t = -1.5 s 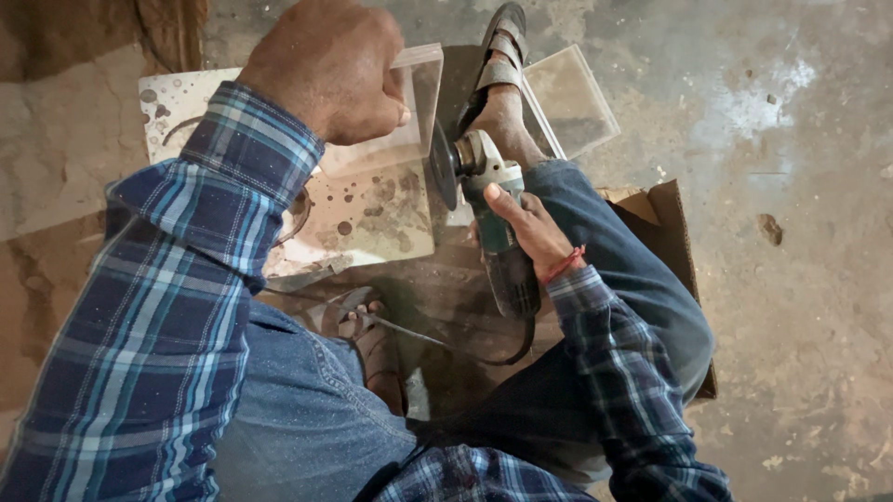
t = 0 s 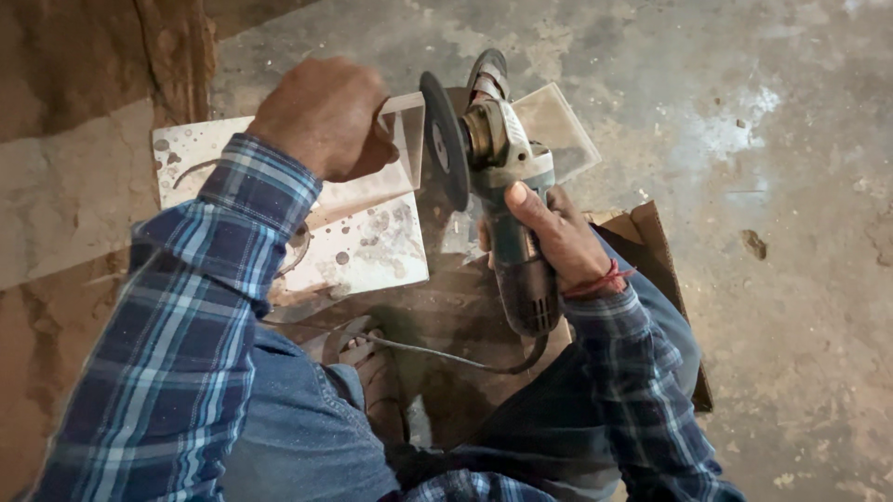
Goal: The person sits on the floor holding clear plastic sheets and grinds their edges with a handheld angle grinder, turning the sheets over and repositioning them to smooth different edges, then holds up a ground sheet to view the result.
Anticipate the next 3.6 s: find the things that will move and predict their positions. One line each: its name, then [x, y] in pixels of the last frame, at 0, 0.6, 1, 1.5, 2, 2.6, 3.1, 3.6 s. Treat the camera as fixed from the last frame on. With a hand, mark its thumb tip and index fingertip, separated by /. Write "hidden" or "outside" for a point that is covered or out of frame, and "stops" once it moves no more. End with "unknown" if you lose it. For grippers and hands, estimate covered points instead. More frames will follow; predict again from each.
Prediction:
angle grinder: [507, 202] [489, 239] [478, 245] [492, 239] [489, 249] [463, 266] [455, 277] [448, 296]
stack of clear plastic sheets: [380, 167] [385, 168] [379, 169] [397, 211] [405, 226] [373, 205] [320, 129] [323, 132]
left hand: [384, 142]/[367, 129] [377, 146]/[358, 138] [369, 147]/[356, 142] [388, 207]/[366, 207] [378, 233]/[379, 225] [371, 223]/[368, 188] [281, 150]/[279, 135] [275, 160]/[283, 151]
right hand: [513, 186]/[488, 206] [478, 216]/[472, 245] [467, 226]/[461, 240] [476, 236]/[476, 241] [474, 245]/[470, 249] [455, 261]/[449, 268] [454, 265]/[449, 273] [444, 283]/[444, 284]

